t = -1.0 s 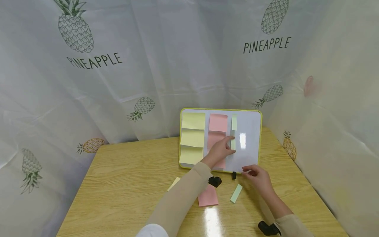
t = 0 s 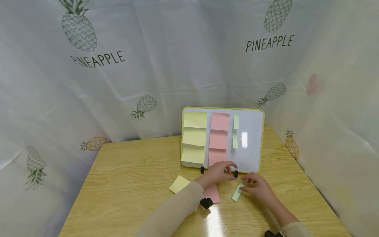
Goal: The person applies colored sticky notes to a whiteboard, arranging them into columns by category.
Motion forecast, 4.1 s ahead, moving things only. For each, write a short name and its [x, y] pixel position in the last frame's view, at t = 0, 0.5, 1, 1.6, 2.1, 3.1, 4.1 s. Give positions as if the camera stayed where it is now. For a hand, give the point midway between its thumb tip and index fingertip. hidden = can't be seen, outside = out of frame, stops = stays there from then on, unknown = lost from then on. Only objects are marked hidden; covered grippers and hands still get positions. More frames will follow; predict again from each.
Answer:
narrow pale green sticky note: hidden hidden [238, 192] [238, 192] [239, 190] [242, 181] [242, 177]
left hand: [240, 176] [236, 191] [235, 198] [237, 198] [238, 197] stops
right hand: [243, 187] [239, 196] [238, 197] [240, 194] [242, 190] [244, 186] [247, 176]

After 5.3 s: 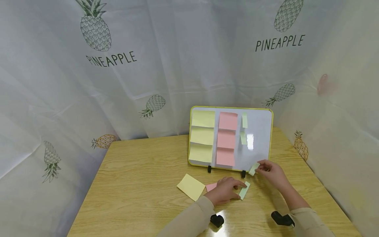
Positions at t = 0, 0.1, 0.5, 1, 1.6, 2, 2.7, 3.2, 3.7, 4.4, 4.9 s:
narrow pale green sticky note: [253, 169] [253, 170] [252, 172] [252, 170] [248, 165] [246, 162] [244, 158] [244, 156] [242, 154] stops
left hand: [247, 196] [248, 196] [247, 197] [247, 197] [247, 197] [246, 196] [238, 168] [242, 155] [241, 155] stops
right hand: [259, 170] [259, 170] [258, 171] [259, 171] [253, 171] [252, 167] [248, 164] [248, 161] [246, 160] stops

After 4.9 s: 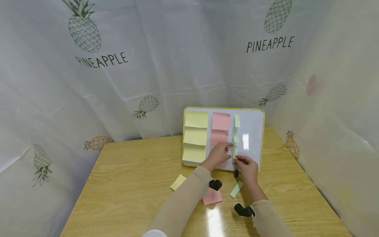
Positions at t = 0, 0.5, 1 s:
right hand: [238, 160] [241, 166] [246, 176]

